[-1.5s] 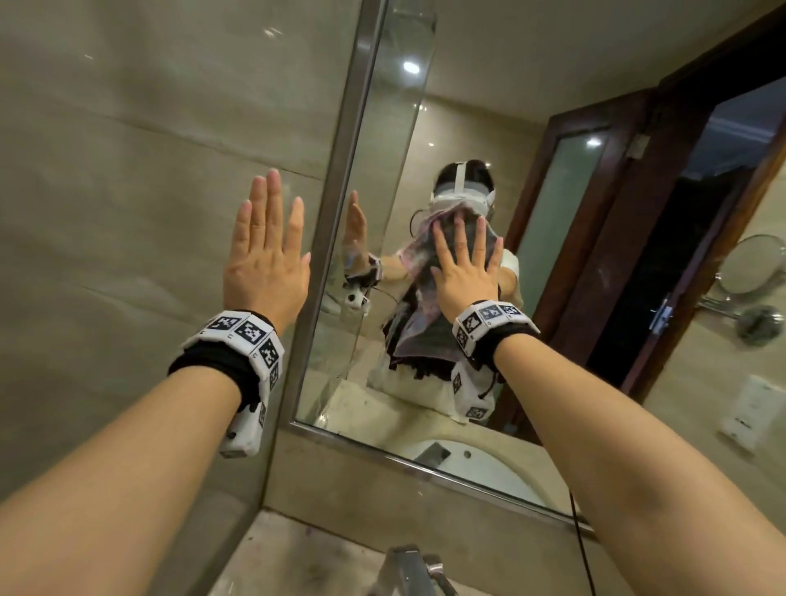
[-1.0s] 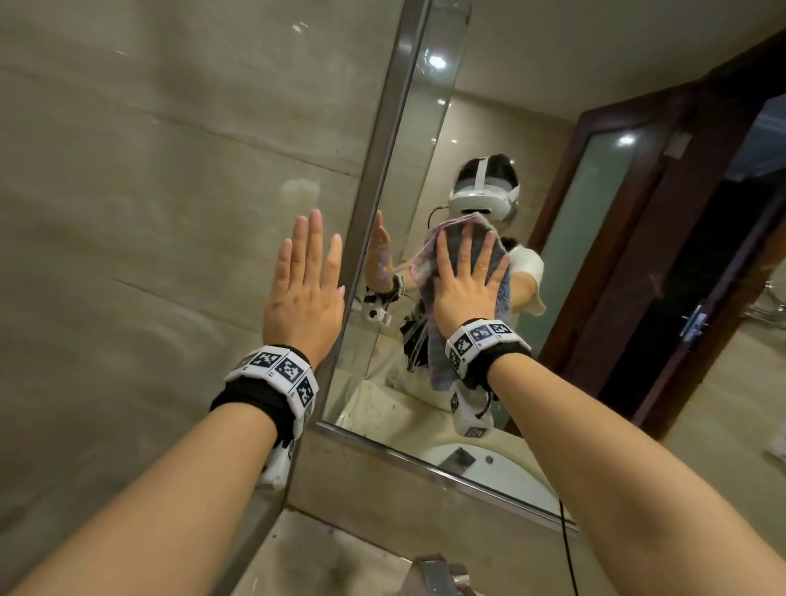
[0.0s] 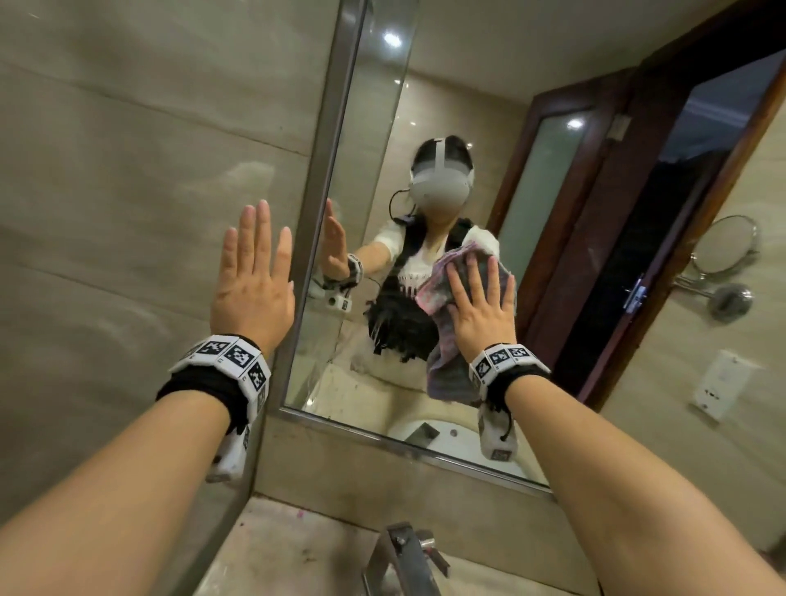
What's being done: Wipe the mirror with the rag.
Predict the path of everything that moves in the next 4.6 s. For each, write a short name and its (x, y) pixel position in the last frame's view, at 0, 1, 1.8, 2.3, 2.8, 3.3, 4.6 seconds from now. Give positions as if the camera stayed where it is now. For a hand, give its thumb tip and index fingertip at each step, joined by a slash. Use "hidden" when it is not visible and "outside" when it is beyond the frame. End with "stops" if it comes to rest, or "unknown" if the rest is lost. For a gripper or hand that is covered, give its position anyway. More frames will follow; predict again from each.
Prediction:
blue and pink striped rag: (461, 313) (343, 322) (412, 345) (351, 389) (334, 369) (326, 364) (453, 118)
left hand: (285, 281)/(276, 221) (279, 321)/(275, 266) (280, 346)/(277, 289) (263, 421)/(263, 369) (262, 422)/(264, 376) (256, 429)/(257, 385) (338, 132)/(323, 52)
right hand: (448, 303)/(452, 263) (330, 348)/(309, 306) (391, 361)/(382, 320) (334, 410)/(315, 379) (302, 392)/(295, 366) (300, 380)/(298, 342) (433, 114)/(432, 55)

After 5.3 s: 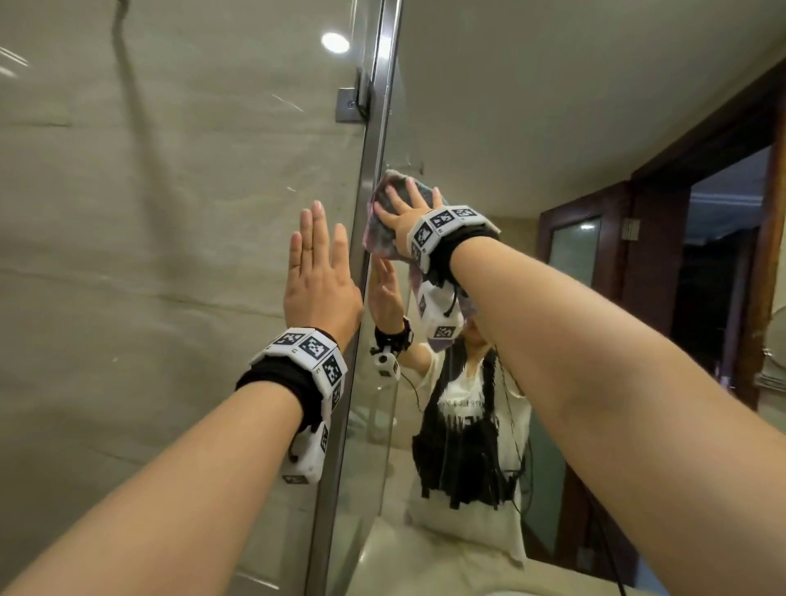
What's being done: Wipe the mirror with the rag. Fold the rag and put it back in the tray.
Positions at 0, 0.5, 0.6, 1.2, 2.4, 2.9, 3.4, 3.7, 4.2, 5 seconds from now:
blue and pink striped rag: (405, 234) (512, 293) (526, 332) outside outside outside hidden hidden hidden hidden
left hand: (343, 273)/(337, 211) (343, 294)/(340, 231) (367, 318)/(359, 258) (447, 507)/(448, 435) outside outside outside unknown
right hand: (396, 259)/(373, 208) (517, 285)/(520, 223) (524, 314)/(526, 255) outside/(549, 589) outside outside unknown

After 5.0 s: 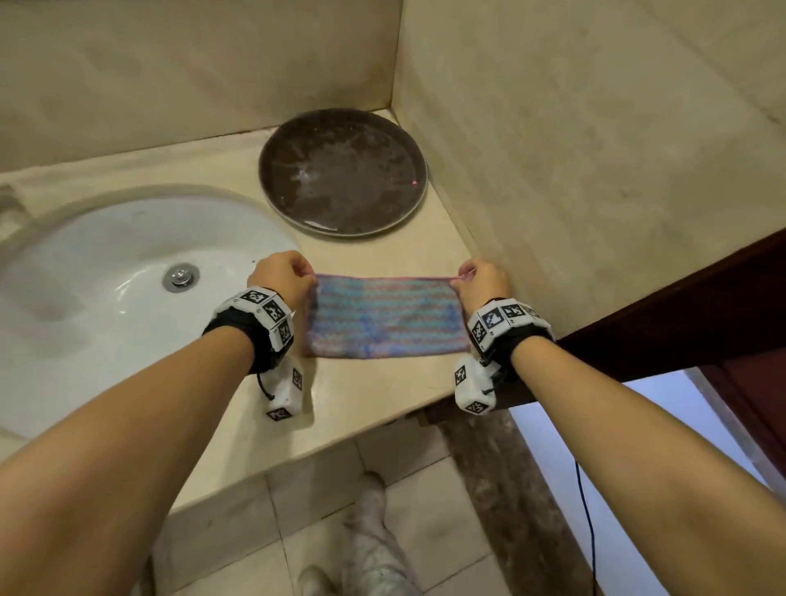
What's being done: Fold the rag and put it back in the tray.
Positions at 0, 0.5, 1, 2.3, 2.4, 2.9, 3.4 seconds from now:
blue and pink striped rag: (386, 316) (407, 318) (416, 326) (339, 318) (339, 319) (345, 248) (340, 166)
left hand: (313, 276)/(310, 276) (411, 279)/(411, 270) (450, 288)/(460, 281) (319, 281)/(325, 271) (321, 282)/(326, 274) (319, 228)/(312, 215) (312, 125)/(298, 97)
right hand: (453, 281)/(457, 276) (472, 311)/(479, 324) (463, 343)/(471, 344) (377, 286)/(387, 284) (366, 280)/(378, 282) (354, 210)/(361, 203) (363, 118)/(374, 122)

